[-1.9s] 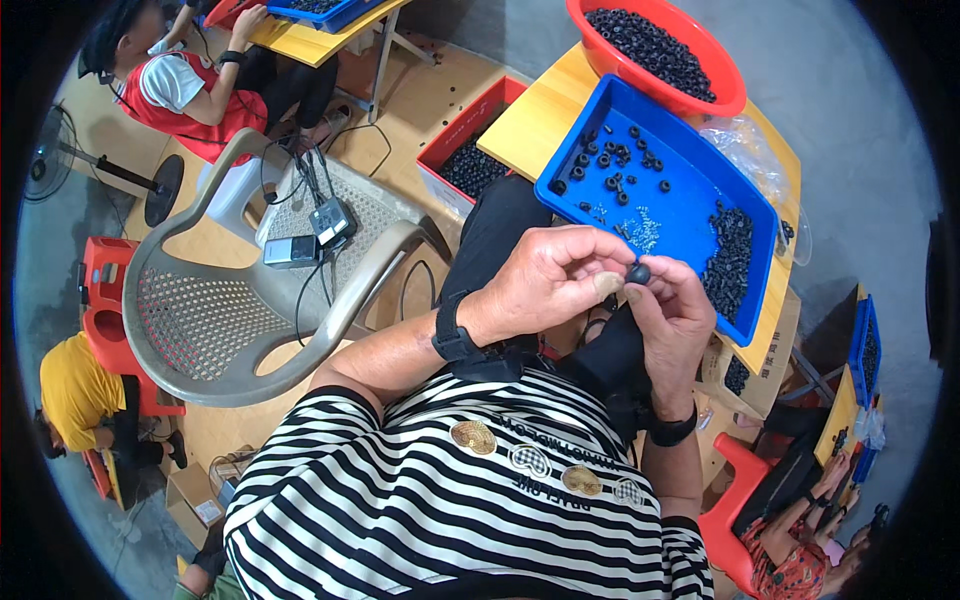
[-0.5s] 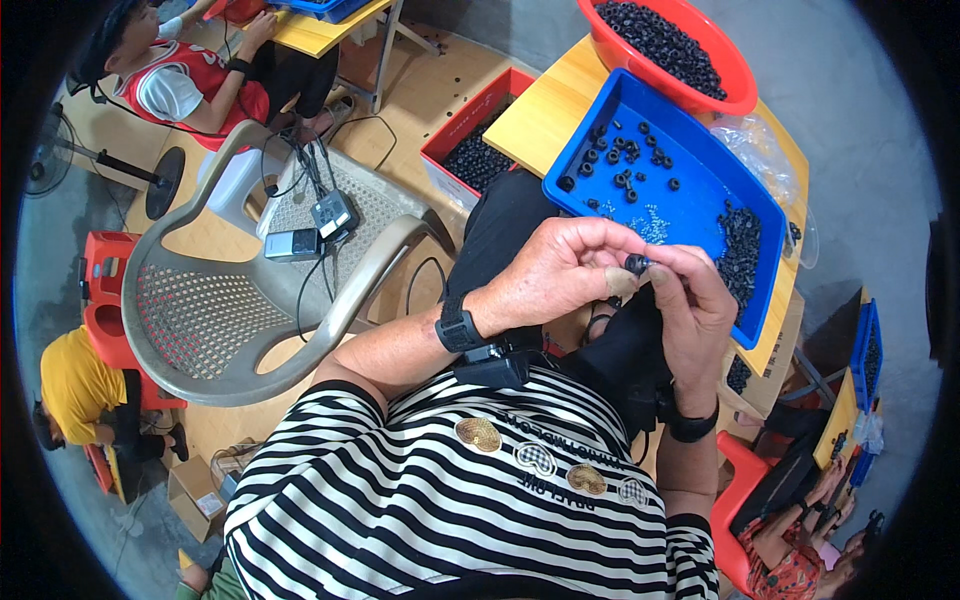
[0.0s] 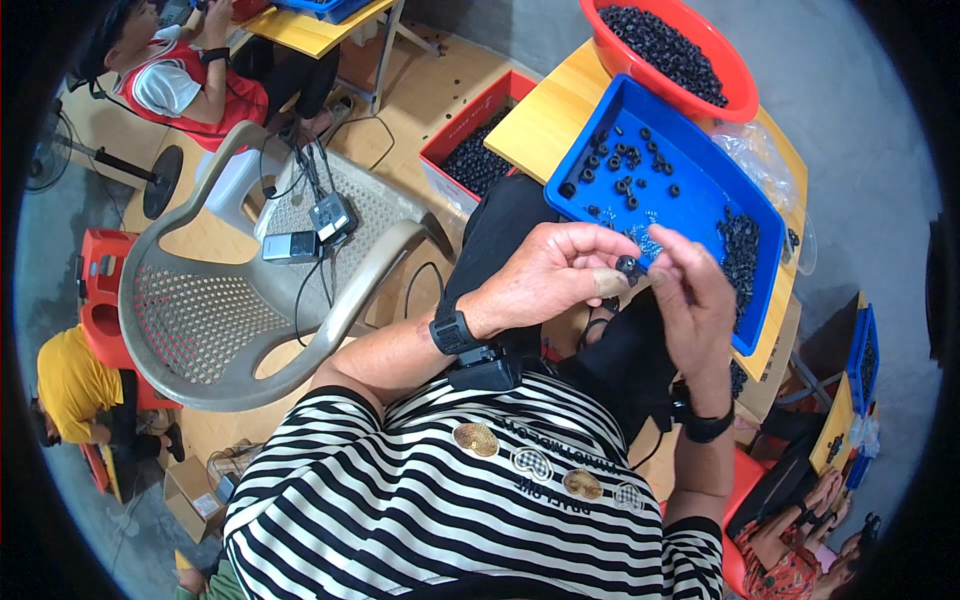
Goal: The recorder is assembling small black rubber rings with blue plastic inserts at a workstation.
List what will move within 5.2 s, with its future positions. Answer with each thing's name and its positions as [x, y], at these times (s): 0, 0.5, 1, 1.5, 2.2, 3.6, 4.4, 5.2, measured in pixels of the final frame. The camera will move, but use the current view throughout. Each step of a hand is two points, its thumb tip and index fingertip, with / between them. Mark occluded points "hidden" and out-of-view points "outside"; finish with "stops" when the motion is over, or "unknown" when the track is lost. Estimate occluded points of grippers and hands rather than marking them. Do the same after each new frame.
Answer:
black rubber ring: [627, 267] [593, 248] [595, 241] [592, 235] [587, 227] [628, 246] [629, 248] [643, 243]
left hand: [621, 282]/[638, 254] [586, 263]/[601, 239] [587, 257]/[603, 232] unknown
right hand: [657, 269]/[654, 236] [682, 233]/[679, 224] [675, 237]/[672, 226] [646, 218]/[642, 204] [635, 200]/[638, 188] [658, 245]/[654, 229] [642, 245]/[639, 230] [626, 275]/[652, 217]

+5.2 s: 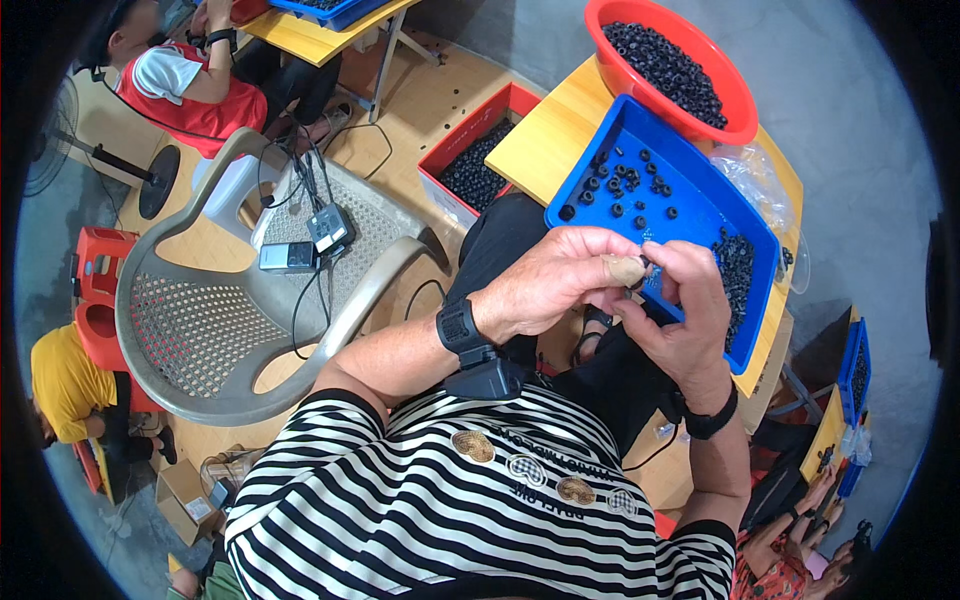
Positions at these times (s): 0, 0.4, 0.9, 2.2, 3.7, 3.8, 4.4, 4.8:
black rubber ring: [642, 270] [655, 272] [650, 281] [681, 282] [809, 274] [804, 268] hidden hidden
left hand: [637, 264]/[643, 273] [641, 274]/[654, 275] [652, 305]/[657, 301] [672, 282]/[674, 305] [611, 293]/[620, 292] [608, 294]/[618, 294] [606, 298]/[617, 297] [600, 293]/[615, 291]
right hand: [625, 300]/[652, 246] [624, 291]/[658, 254] [625, 293]/[666, 257] [654, 284]/[685, 263] [803, 277]/[811, 264] [806, 276]/[813, 265] [680, 262]/[678, 244] [649, 230]/[650, 211]

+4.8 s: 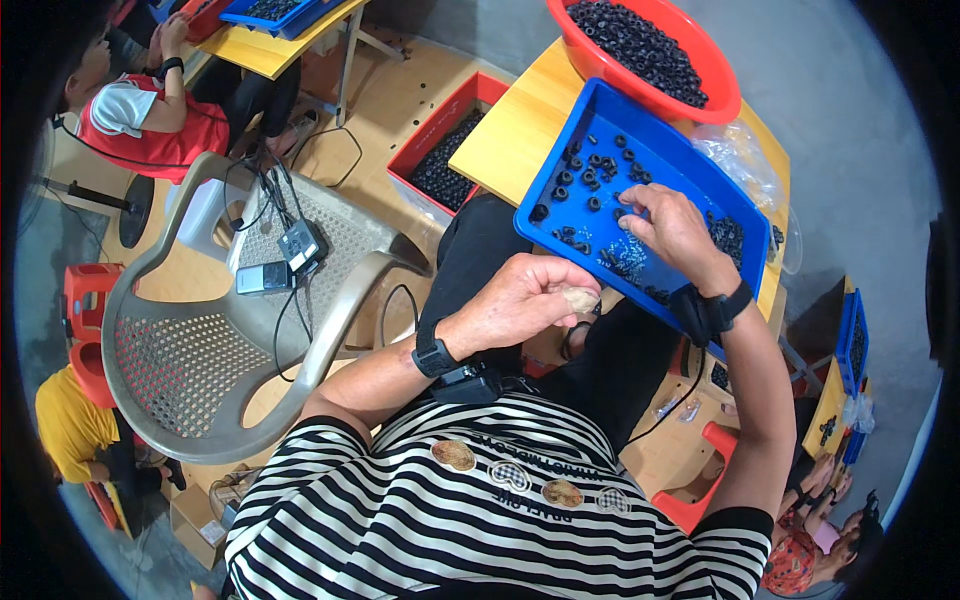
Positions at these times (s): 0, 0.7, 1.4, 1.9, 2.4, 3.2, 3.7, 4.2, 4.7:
black rubber ring: [618, 214] [598, 282] [565, 278] [568, 280] [572, 282] [590, 288] [589, 291] [581, 287] [568, 279]
left hand: [580, 299]/[596, 295] [590, 282]/[605, 272] [561, 279]/[574, 276] unknown
right hand: [631, 223]/[630, 203] [601, 296]/[589, 262] [614, 254]/[611, 245] [649, 243]/[643, 232] [644, 243]/[638, 233] [658, 247]/[660, 239] [703, 232]/[699, 216] [672, 224]/[669, 211] [632, 210]/[629, 196]

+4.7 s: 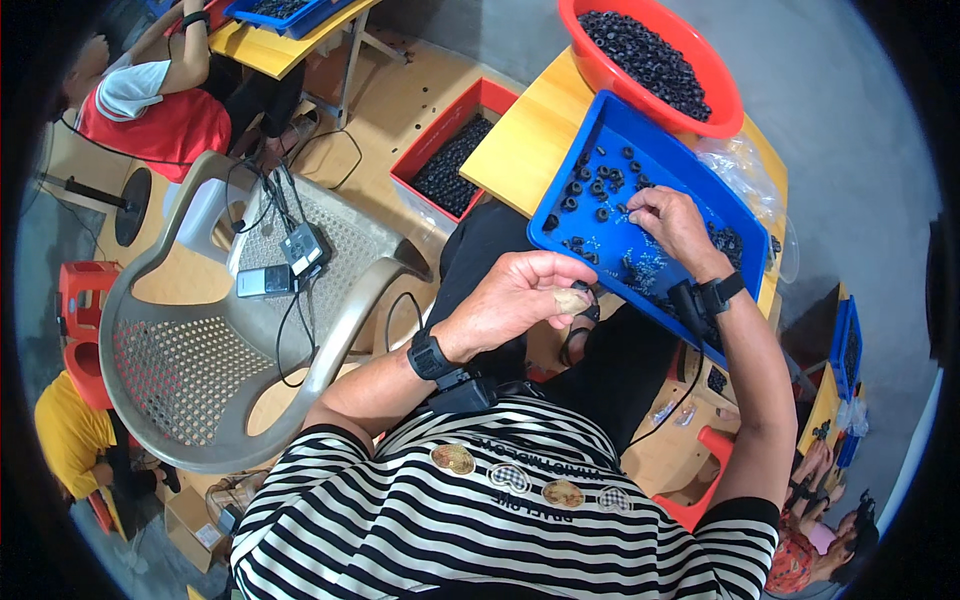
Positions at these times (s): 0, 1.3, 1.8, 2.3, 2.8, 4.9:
black rubber ring: [581, 288] [600, 300] [598, 307] [587, 301] [583, 289] [606, 311]
left hand: [580, 296]/[592, 279] [599, 318]/[610, 289] [600, 326]/[611, 296] [588, 320]/[596, 291] [583, 303]/[589, 280] [607, 332]/[619, 299]
right hand: [636, 219]/[634, 205] [626, 302]/[631, 294] [616, 317]/[613, 308] [686, 242]/[688, 229] [632, 227]/[630, 214] [625, 311]/[623, 296]

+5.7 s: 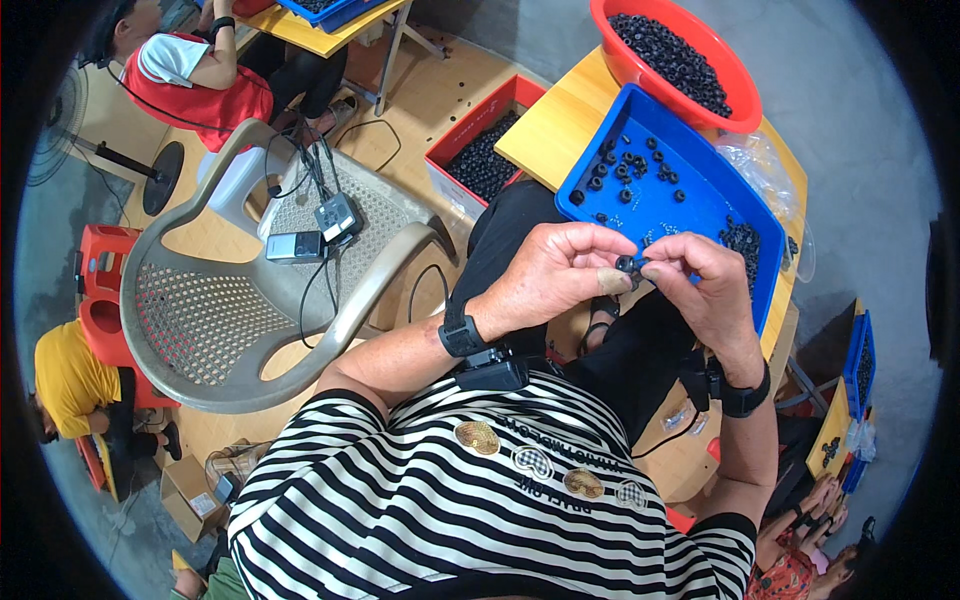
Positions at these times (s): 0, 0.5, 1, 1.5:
left hand: [622, 282]/[632, 256] [622, 284]/[625, 263] [622, 274]/[623, 251] [611, 263]/[640, 238]
right hand: [650, 270]/[654, 254] [641, 270]/[647, 259] [633, 262]/[637, 254] [636, 254]/[638, 244]

